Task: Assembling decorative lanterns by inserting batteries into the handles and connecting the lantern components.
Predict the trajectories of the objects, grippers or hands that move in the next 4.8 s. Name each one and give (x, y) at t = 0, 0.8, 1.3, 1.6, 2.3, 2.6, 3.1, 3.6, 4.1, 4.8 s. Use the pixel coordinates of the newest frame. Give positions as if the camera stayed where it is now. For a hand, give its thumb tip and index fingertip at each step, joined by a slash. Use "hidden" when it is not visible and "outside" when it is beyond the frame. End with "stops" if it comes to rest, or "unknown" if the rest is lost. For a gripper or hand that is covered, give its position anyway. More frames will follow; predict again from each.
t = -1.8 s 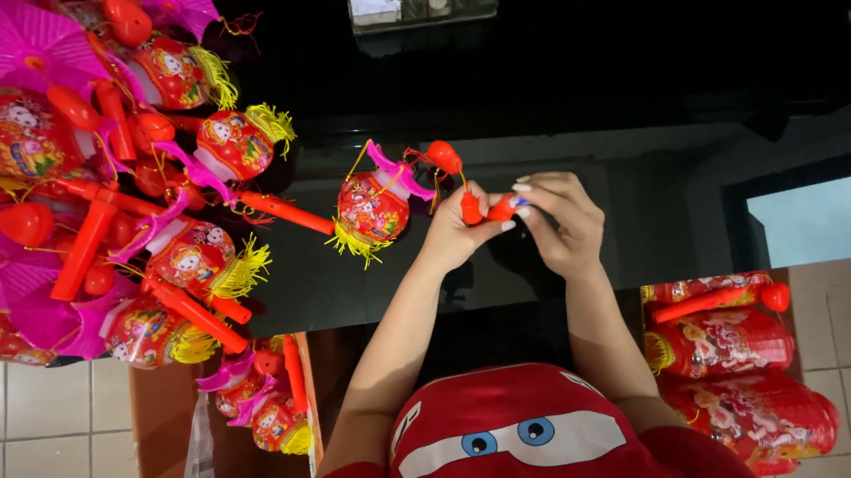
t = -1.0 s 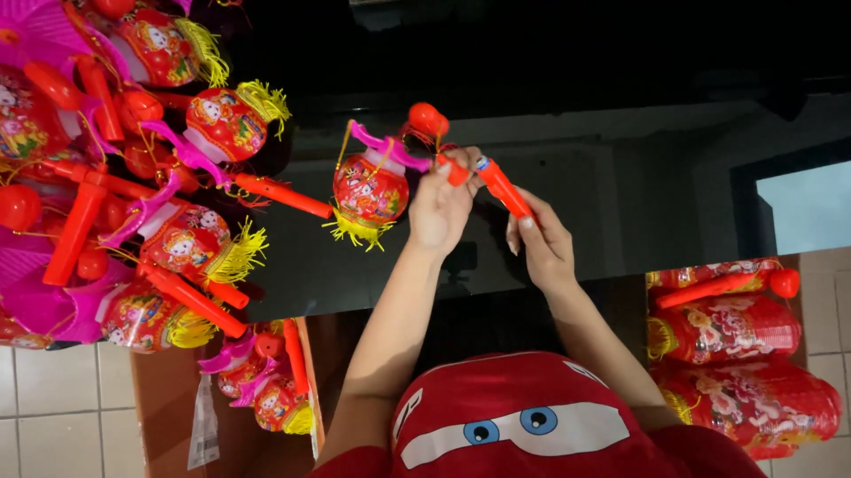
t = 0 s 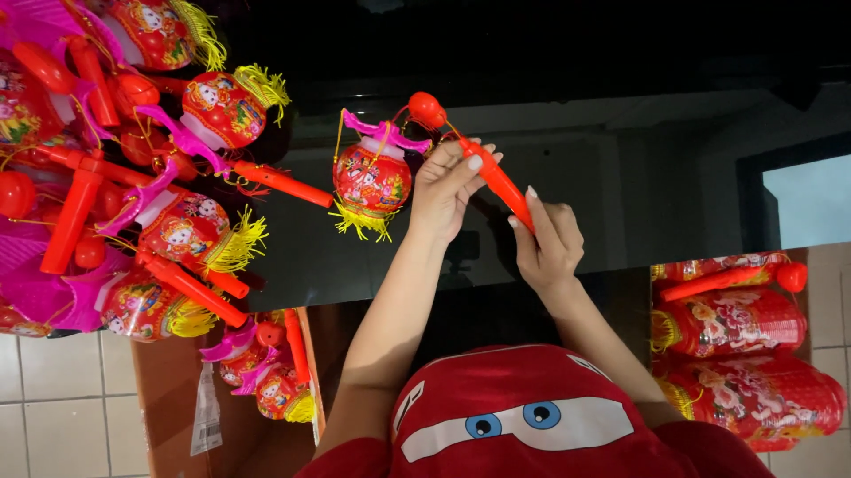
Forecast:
red lantern with pink roof and yellow tassel: (372, 177) (372, 177) (372, 177) (372, 177) (372, 177) (372, 177) (372, 177) (389, 160) (442, 172) (475, 199)
red plastic handle tube: (507, 191) (510, 195) (518, 202) (515, 196) (517, 196) (530, 218) (526, 215) (540, 208) stops
left hand: (480, 160)/(478, 141) (485, 160)/(487, 139) (501, 171)/(503, 145) (509, 173)/(507, 147) (516, 179)/(516, 152) (519, 190)/(527, 162) (523, 196)/(529, 165) (463, 267)/(442, 218) (465, 211)/(418, 147) (476, 227)/(460, 181)
right hand: (514, 216)/(528, 191) (517, 221)/(527, 205) (510, 221)/(532, 196) (521, 210)/(513, 198) (521, 209)/(516, 195) (543, 205)/(514, 194) (535, 211)/(513, 208) (554, 198)/(519, 200) (555, 206)/(522, 194) (556, 205)/(521, 214)

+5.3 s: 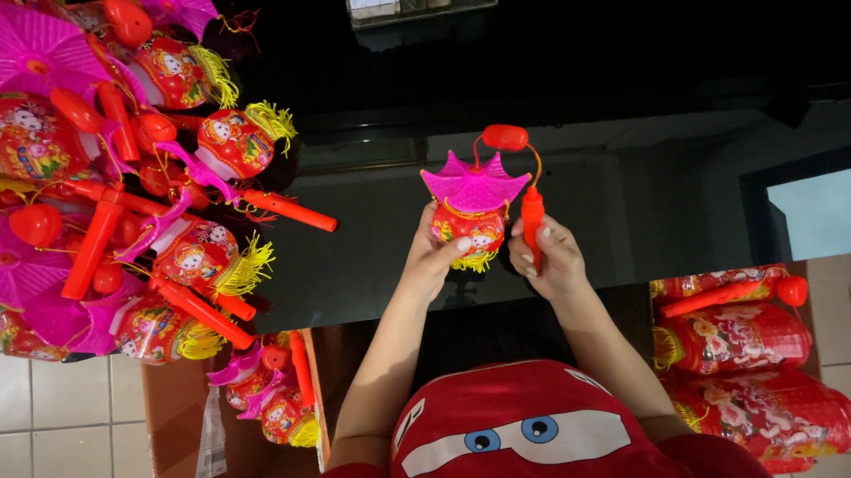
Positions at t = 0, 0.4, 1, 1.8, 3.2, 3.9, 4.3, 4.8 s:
red lantern with pink roof and yellow tassel: (469, 218) (471, 218) (471, 216) (471, 217) (469, 220) (473, 222) (519, 241) (525, 190)
red plastic handle tube: (533, 228) (532, 226) (533, 225) (529, 227) (524, 237) (534, 235) (585, 226) (628, 159)
left hand: (471, 242)/(457, 202) (471, 242)/(458, 201) (471, 243)/(458, 202) (471, 243)/(457, 201) (471, 242)/(456, 201) (473, 250)/(458, 201) (476, 295)/(461, 190) (491, 220)/(458, 160)
right hand: (541, 226)/(514, 229) (540, 223)/(514, 229) (541, 222)/(516, 232) (540, 224)/(512, 237) (530, 229)/(505, 238) (542, 233)/(514, 222) (536, 292)/(553, 198) (560, 172)/(574, 145)

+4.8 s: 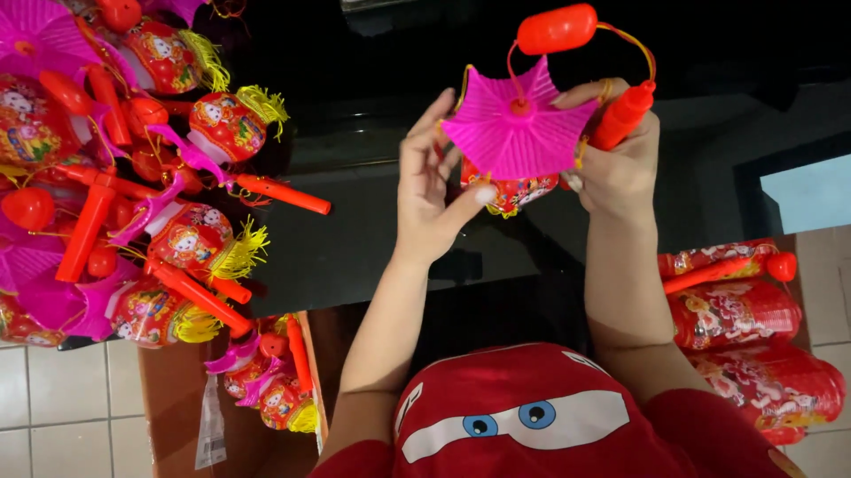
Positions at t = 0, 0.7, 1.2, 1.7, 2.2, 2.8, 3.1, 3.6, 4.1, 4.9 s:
red lantern with pink roof and yellow tassel: (516, 149) (529, 124) (547, 120) (556, 119) (516, 159) (445, 175) (421, 188) (435, 183) (466, 176) (503, 214)
red plastic handle tube: (617, 122) (634, 130) (652, 130) (666, 131) (620, 166) (653, 160) (639, 171) (625, 155) (693, 85) (582, 107)
left hand: (484, 188)/(450, 128) (503, 189)/(477, 180) (473, 198)/(454, 187) (490, 193)/(479, 195) (545, 228)/(451, 150) (406, 217)/(447, 160) (389, 217)/(434, 150) (365, 213)/(432, 152) (475, 230)/(416, 158) (505, 266)/(477, 200)
right hand: (551, 139)/(564, 110) (572, 128)/(594, 99) (595, 108)/(618, 99) (606, 118)/(634, 99) (552, 171)/(582, 133) (617, 195)/(619, 108) (636, 197)/(631, 111) (626, 176)/(602, 132) (669, 112)/(696, 45) (583, 110)/(584, 62)

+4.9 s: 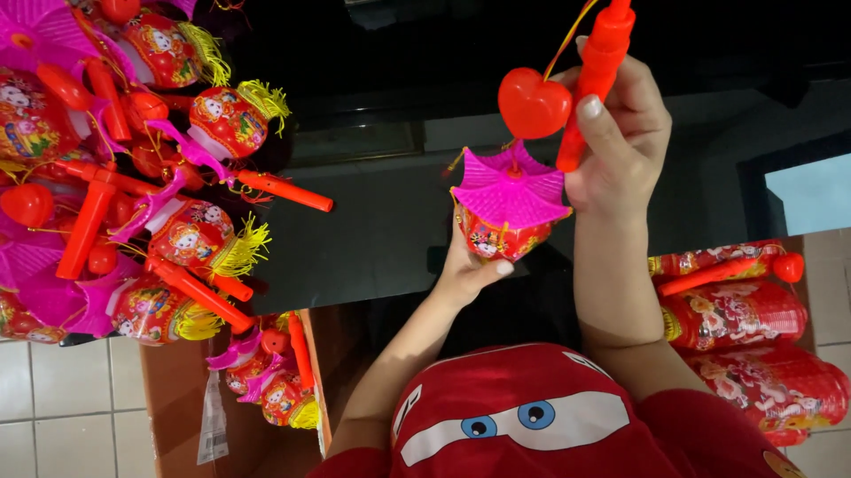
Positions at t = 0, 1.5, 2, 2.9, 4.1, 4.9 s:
red lantern with pink roof and yellow tassel: (505, 210) (394, 162) stops
red plastic handle tube: (589, 100) (514, 172) (522, 184) (517, 183) (529, 186) (520, 185)
left hand: (507, 262)/(479, 195) (536, 232)/(513, 195) (506, 154)/(507, 142) (488, 155)/(500, 141) (494, 162)/(505, 143) (491, 162)/(503, 143)
right hand: (590, 103)/(592, 52) (514, 173)/(511, 151) (532, 189)/(531, 158) (533, 199)/(518, 214) (549, 207)/(545, 202) (547, 207)/(532, 209)

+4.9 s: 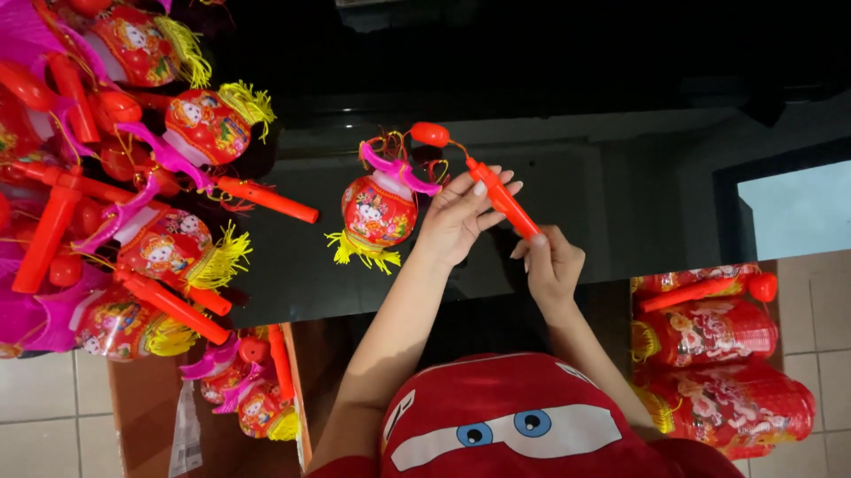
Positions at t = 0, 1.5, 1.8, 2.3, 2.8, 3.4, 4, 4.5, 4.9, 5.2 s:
red plastic handle tube: (512, 210) (506, 237) (502, 237) (483, 157) (488, 212) (494, 137) (546, 156) (507, 210) stops
blue and white AA battery: hidden (468, 204) (470, 207) (473, 226) (471, 201) (484, 141) (509, 165) stops
blue and white AA battery: hidden hidden hidden (464, 213) hidden hidden (464, 147) stops
left hand: (484, 186)/(496, 166) (462, 169)/(485, 166) (464, 168)/(486, 171) (467, 169)/(492, 165) (461, 162)/(486, 158) (441, 157)/(463, 152) (462, 169)/(464, 163) (457, 171)/(467, 157) (459, 176)/(468, 162) (460, 177)/(468, 164)
right hand: (538, 233)/(522, 232) (509, 252)/(528, 245) (489, 256)/(498, 229) (486, 117)/(491, 117) (463, 213)/(478, 187) (482, 149)/(494, 136) (585, 133)/(564, 129) (510, 232)/(525, 220) (516, 225)/(516, 226) (512, 229)/(518, 227)

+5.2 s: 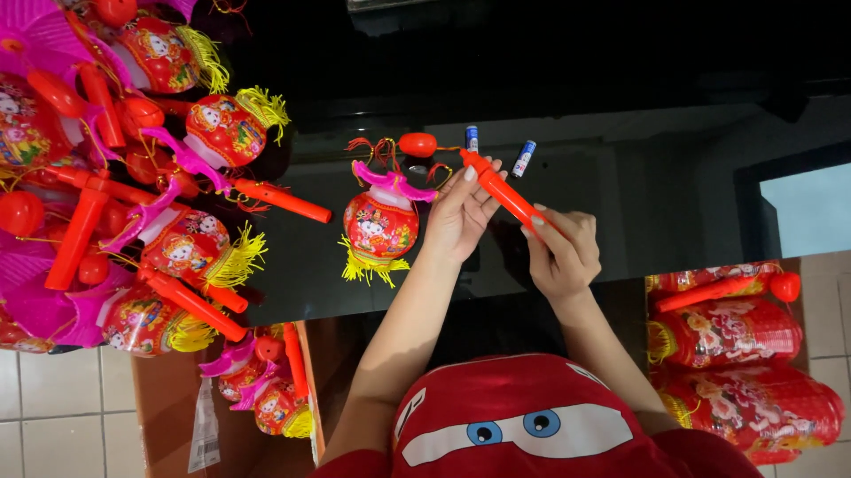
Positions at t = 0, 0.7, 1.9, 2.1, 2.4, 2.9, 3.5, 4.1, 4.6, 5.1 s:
red lantern with pink roof and yellow tassel: (382, 222) (382, 222) (382, 222) (382, 222) (382, 222) (382, 222) (451, 245) (347, 293) (245, 386) (258, 366)
red plastic handle tube: (515, 203) (516, 210) (513, 203) (519, 210) (521, 210) (516, 210) (576, 209) (383, 199) (284, 359) (269, 352)
left hand: (472, 172)/(481, 160) (473, 172)/(475, 162) (477, 174)/(480, 162) (477, 174)/(479, 162) (477, 176)/(485, 159) (480, 178)/(486, 158) (479, 355)/(441, 314) (388, 333)/(313, 274) (239, 412)/(222, 411) (263, 372)/(225, 398)
right hand: (525, 222)/(530, 220) (512, 226)/(538, 211) (524, 230)/(538, 222) (516, 232)/(542, 217) (511, 228)/(542, 207) (511, 219)/(527, 206) (595, 237)/(587, 188) (389, 236)/(376, 222) (287, 381)/(285, 365) (264, 395)/(264, 352)

